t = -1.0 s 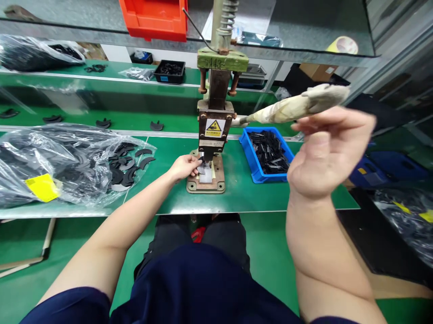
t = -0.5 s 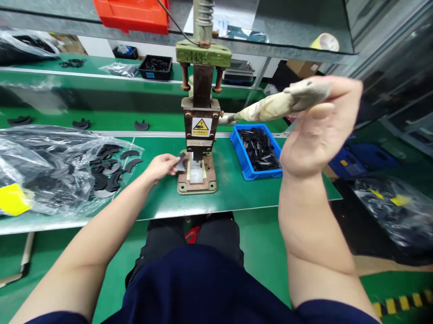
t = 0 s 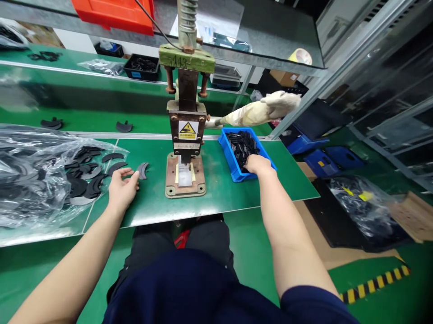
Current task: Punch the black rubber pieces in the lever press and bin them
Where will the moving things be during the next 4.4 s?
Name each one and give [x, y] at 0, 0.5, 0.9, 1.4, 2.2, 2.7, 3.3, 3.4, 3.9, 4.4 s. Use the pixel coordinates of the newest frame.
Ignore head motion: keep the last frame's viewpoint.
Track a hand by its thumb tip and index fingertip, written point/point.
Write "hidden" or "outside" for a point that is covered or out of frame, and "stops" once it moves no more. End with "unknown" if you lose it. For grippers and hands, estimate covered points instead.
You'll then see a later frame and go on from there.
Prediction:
tape-wrapped press lever: [256, 112] [256, 112] [256, 112] [256, 112] [255, 112] [223, 154] stops
curved black rubber piece: [143, 170] [142, 169] [142, 169] [142, 169] [142, 169] [142, 169] [142, 169] [140, 167] [153, 171] [177, 171]
small black strip: hidden [230, 168] [189, 199] [189, 202] [183, 164] [184, 167] hidden hidden hidden hidden
left hand: [139, 172]/[131, 170] [168, 187]/[165, 179] [188, 204]/[195, 194] [188, 208]/[192, 201] [177, 169]/[182, 167] [177, 169]/[183, 168] [139, 165]/[135, 161] [144, 167]/[136, 164] [160, 161]/[156, 167] [184, 163]/[175, 168]
right hand: [241, 161]/[246, 159] [227, 166]/[227, 165] [195, 195]/[196, 196] [196, 195]/[198, 201] [356, 43]/[242, 93] [214, 186]/[222, 191] [212, 188]/[217, 190] stops

